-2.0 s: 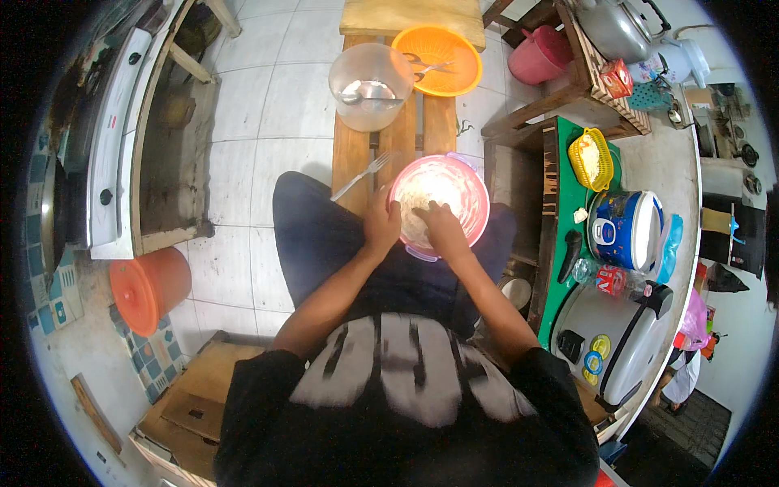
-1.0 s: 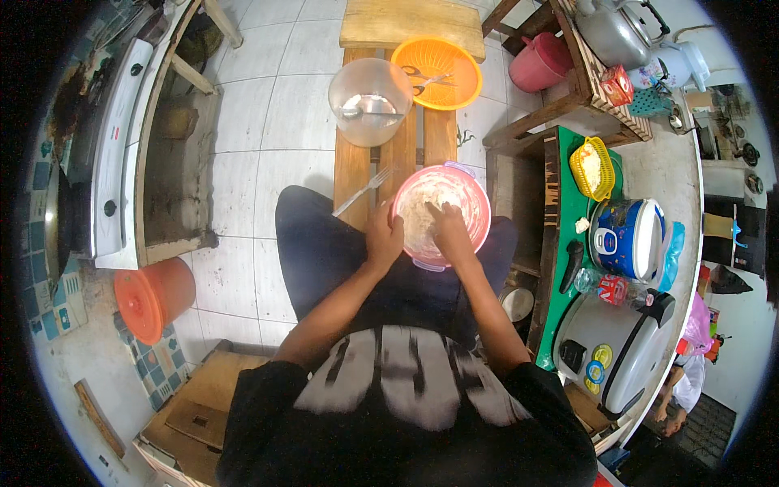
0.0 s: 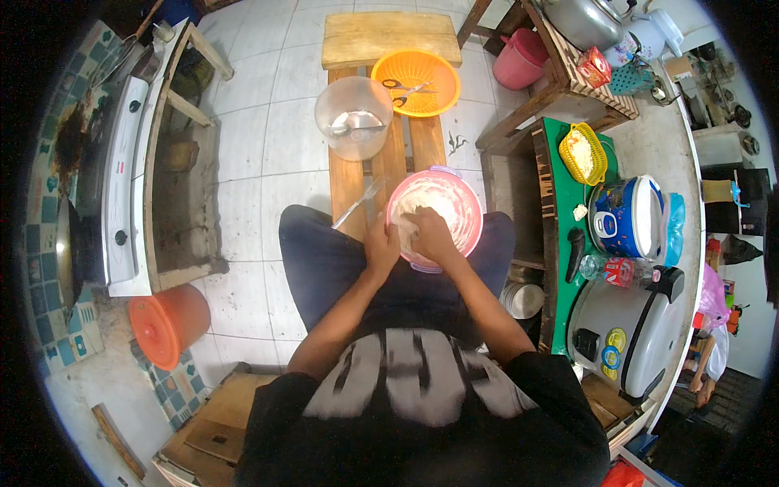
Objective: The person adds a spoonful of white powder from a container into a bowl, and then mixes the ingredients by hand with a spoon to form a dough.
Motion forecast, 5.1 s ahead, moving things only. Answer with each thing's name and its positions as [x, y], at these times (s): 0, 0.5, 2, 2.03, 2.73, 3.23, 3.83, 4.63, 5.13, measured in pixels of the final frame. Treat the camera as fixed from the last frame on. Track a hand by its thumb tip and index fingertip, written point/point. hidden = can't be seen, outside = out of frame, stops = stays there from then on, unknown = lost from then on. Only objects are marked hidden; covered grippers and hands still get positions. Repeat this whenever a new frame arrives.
right hand: [416, 233]/[408, 212] [450, 242]/[437, 239] [446, 230]/[439, 210] [446, 232]/[438, 212] [432, 238]/[425, 213] [439, 229]/[433, 207] [441, 225]/[431, 200] [426, 239]/[422, 211] [425, 220]/[435, 187]

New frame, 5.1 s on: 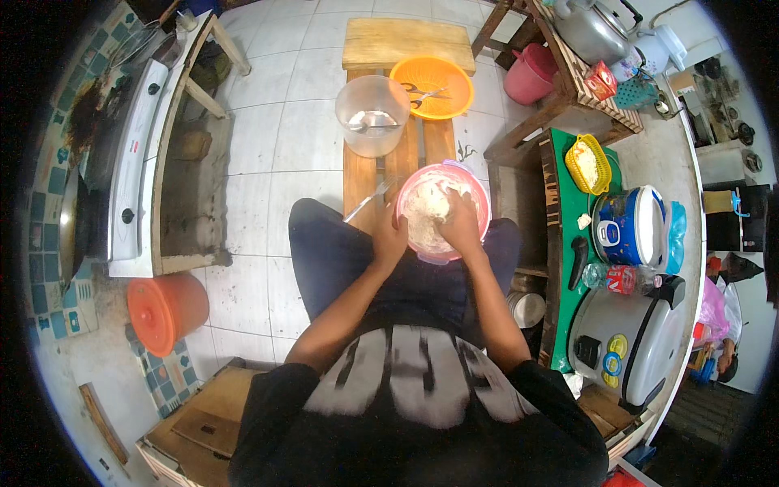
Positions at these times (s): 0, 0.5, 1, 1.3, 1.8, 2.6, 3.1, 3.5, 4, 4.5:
right hand: [435, 220]/[447, 188] [423, 236]/[419, 216] [423, 244]/[430, 213] [420, 249]/[425, 223] [432, 216]/[430, 204] [435, 228]/[435, 201] [445, 233]/[456, 203] [473, 218]/[479, 190] [443, 233]/[438, 205] [439, 235]/[435, 203]

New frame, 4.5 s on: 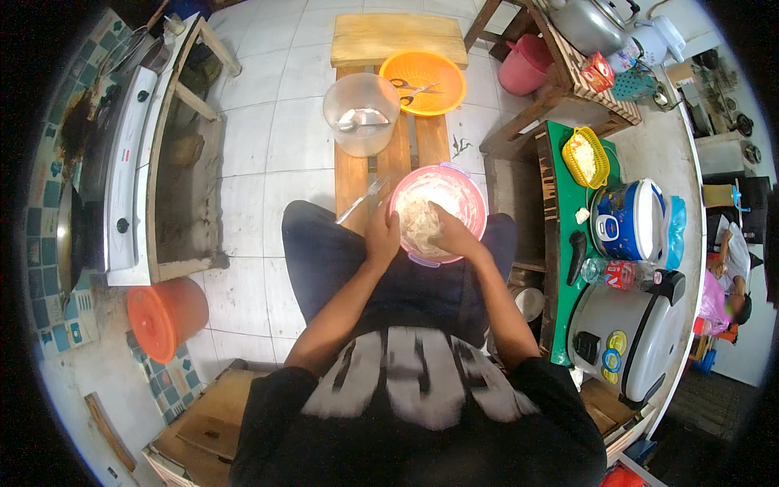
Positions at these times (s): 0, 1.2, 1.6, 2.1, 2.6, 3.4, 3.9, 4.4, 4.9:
pale flour dough: [422, 223] [428, 218] [429, 219] [429, 219] [430, 220] [428, 221] [428, 223] [425, 207] [423, 228]
right hand: [434, 234]/[429, 201] [445, 222]/[448, 192] [450, 224]/[451, 196] [446, 224]/[446, 205] [449, 221]/[446, 206] [444, 225]/[441, 208] [433, 228]/[438, 204] [420, 210]/[430, 186] [423, 240]/[409, 227]

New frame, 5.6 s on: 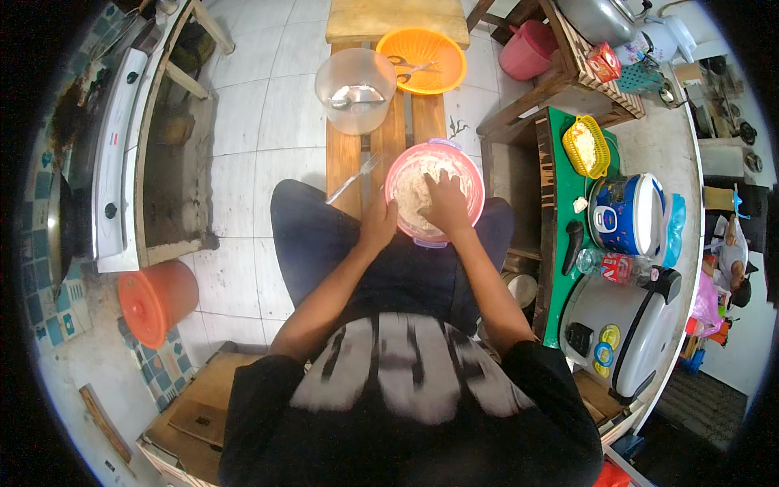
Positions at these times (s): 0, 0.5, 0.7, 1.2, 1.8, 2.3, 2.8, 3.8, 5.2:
pink plastic mixing bowl: [435, 192] [427, 193] [426, 198] [433, 212] [439, 205] [432, 198] stops
pale flour dough: [421, 198] [413, 205] [413, 213] [424, 230] [420, 218] [418, 205] stops
right hand: [424, 206]/[426, 175] [417, 219]/[402, 207] [421, 225]/[407, 217] [422, 239]/[413, 225] [421, 200]/[414, 199] [419, 186]/[425, 177] [439, 209]/[431, 191] [427, 207]/[428, 183] [437, 208]/[438, 190]

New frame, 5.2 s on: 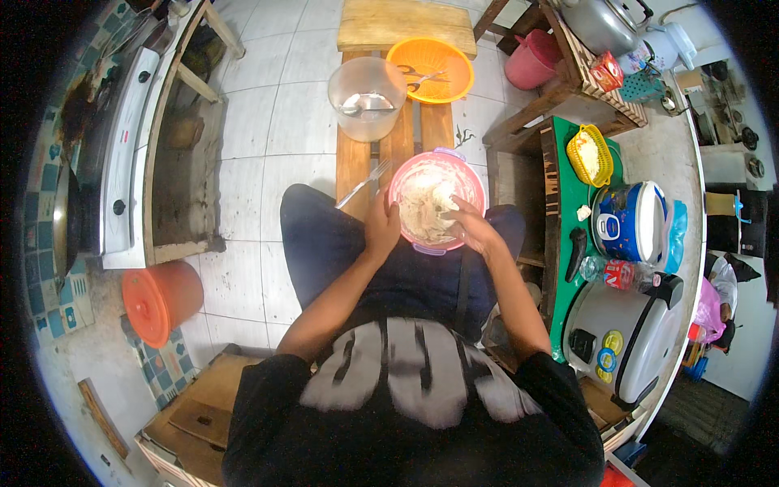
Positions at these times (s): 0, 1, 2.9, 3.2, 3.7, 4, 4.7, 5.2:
left hand: [394, 202]/[388, 183] [394, 202]/[388, 183] [418, 219]/[419, 213] [412, 227]/[419, 217] [423, 221]/[424, 206] [422, 221]/[422, 210] [430, 233]/[432, 218] [419, 222]/[417, 214]
right hand: [444, 215]/[445, 198] [429, 208]/[427, 188] [468, 193]/[449, 189] [459, 193]/[446, 189] [476, 184]/[455, 179] [464, 187]/[447, 183] [461, 190]/[441, 181] [457, 195]/[441, 185]

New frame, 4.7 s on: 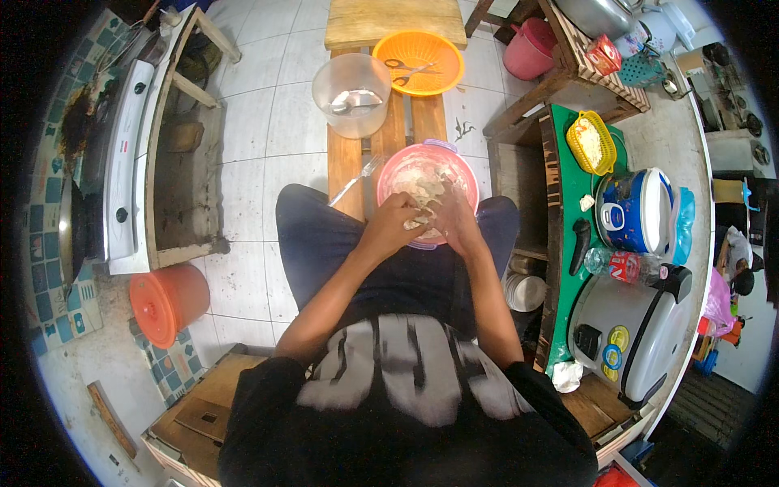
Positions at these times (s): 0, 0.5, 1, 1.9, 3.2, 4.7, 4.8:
metal fork: [354, 180] [354, 180] [354, 180] [354, 180] [347, 177] [341, 180] [339, 175]
left hand: [424, 227]/[426, 213] [413, 217]/[411, 209] [413, 214]/[416, 197] [402, 199]/[412, 184] [341, 189]/[336, 189] [345, 187]/[334, 177] [343, 185]/[333, 175]
right hand: [453, 183]/[435, 175] [450, 188]/[434, 179] [463, 186]/[451, 181] [455, 183]/[440, 176] stops

